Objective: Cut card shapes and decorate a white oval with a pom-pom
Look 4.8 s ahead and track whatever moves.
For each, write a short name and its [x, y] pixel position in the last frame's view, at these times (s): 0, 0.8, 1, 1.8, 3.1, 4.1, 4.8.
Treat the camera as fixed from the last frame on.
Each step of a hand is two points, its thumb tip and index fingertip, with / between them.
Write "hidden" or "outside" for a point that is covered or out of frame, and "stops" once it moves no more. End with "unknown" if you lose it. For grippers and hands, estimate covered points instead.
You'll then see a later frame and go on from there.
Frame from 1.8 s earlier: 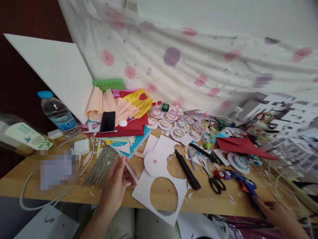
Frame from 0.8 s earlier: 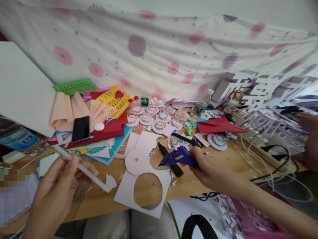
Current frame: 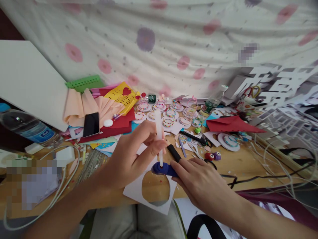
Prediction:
translucent glue stick: [160, 136] [183, 133] [183, 130] [181, 129] [176, 128] [179, 131] [195, 133]
left hand: [164, 142]/[163, 145] [181, 145]/[172, 146] [182, 142]/[175, 141] [189, 134]/[181, 133] [184, 136]/[177, 130] [184, 138]/[179, 133] [189, 144]/[187, 140]

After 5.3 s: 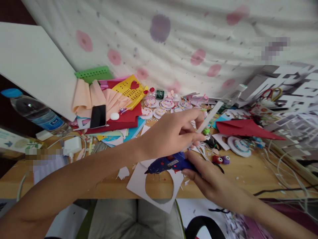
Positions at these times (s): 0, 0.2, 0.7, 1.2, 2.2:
translucent glue stick: [204, 125] [205, 126] [210, 137] [203, 139] [210, 132]
left hand: [204, 139]/[202, 132] [204, 141]/[201, 135] [199, 148]/[200, 146] [193, 148]/[194, 147] [211, 137]/[198, 142]

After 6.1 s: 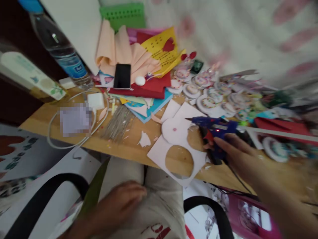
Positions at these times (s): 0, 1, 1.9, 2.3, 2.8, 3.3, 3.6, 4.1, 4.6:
blue hot glue gun: [218, 129] [219, 136] [218, 138] [220, 139] [219, 139] [218, 138] [223, 137] [251, 159] [242, 155]
translucent glue stick: [273, 133] [292, 148] [293, 156] [292, 156] [286, 153] [282, 151] [289, 154] outside [317, 190]
left hand: [139, 195]/[148, 193] [221, 150]/[231, 156] [222, 149]/[229, 162] [223, 150]/[231, 164] [222, 150]/[232, 164] [220, 150]/[228, 164] [222, 149]/[231, 164] [251, 162]/[260, 182] [244, 161]/[248, 175]
right hand: [216, 137]/[215, 139] [280, 140]/[270, 141] [263, 146]/[261, 148] [259, 146]/[257, 145] [255, 143]/[255, 143] [250, 141]/[250, 141] [256, 144]/[256, 142] [299, 184]/[298, 176] [301, 188]/[305, 181]

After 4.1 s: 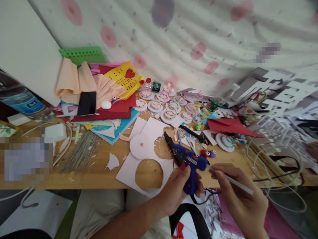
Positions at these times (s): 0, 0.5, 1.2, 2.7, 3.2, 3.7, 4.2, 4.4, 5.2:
blue hot glue gun: [191, 162] [187, 160] [187, 158] [169, 136] [169, 135] [184, 141] [189, 128] [186, 127] [174, 126]
translucent glue stick: [230, 179] [225, 175] [222, 172] [192, 138] [193, 138] [211, 153] [209, 128] [204, 124] [192, 116]
left hand: [188, 165]/[200, 179] [187, 165]/[195, 176] [187, 163]/[194, 172] [167, 139]/[176, 147] [169, 139]/[176, 148] [183, 147]/[190, 149] [145, 180]/[151, 183] [120, 170]/[126, 173] [120, 167]/[126, 161]
right hand: [216, 174]/[214, 168] [220, 176]/[218, 171] [218, 176]/[219, 170] [189, 140]/[187, 137] [189, 140]/[187, 136] [177, 148]/[177, 154] [181, 134]/[182, 139] [176, 133]/[179, 138] [178, 129]/[175, 130]

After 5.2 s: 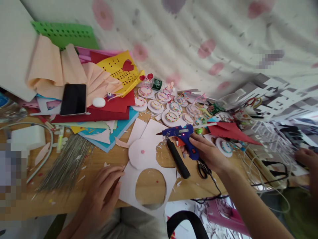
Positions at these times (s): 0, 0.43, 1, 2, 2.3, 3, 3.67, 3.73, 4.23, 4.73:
blue hot glue gun: [183, 134] [185, 134] [183, 132] [195, 132] [218, 149] [241, 173] [246, 177] [245, 177] [237, 173] [234, 178]
translucent glue stick: [205, 125] [208, 125] [205, 124] [216, 133] hidden hidden hidden hidden hidden hidden
white oval card with pink pom-pom: [142, 153] [142, 153] [142, 153] [143, 155] [142, 153] [141, 159] [126, 161] [126, 161] [123, 163] [101, 167]
left hand: [118, 183]/[125, 175] [118, 183]/[125, 175] [118, 184]/[125, 176] [142, 173]/[136, 144] [145, 169]/[144, 139] [142, 176]/[148, 140] [127, 169]/[128, 144] [127, 169]/[128, 144] [125, 174]/[124, 146] [101, 185]/[93, 150]
right hand: [188, 139]/[184, 138] [192, 151]/[189, 140] [189, 148]/[186, 137] [202, 148]/[199, 135] [226, 158]/[219, 148] [246, 184]/[246, 176] [252, 189]/[253, 185] [251, 188]/[254, 185] [245, 183]/[252, 182] [196, 177]/[193, 170]

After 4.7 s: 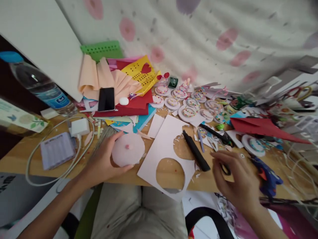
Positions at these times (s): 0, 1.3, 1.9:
white oval card with pink pom-pom: [128, 150] [157, 151] [159, 152]
black utility knife: [196, 152] [198, 170] [189, 177]
left hand: [130, 162]/[123, 134] [159, 169]/[156, 130] [165, 174]/[160, 128]
right hand: [215, 162]/[211, 155] [211, 185]/[199, 162] [206, 195]/[194, 170]

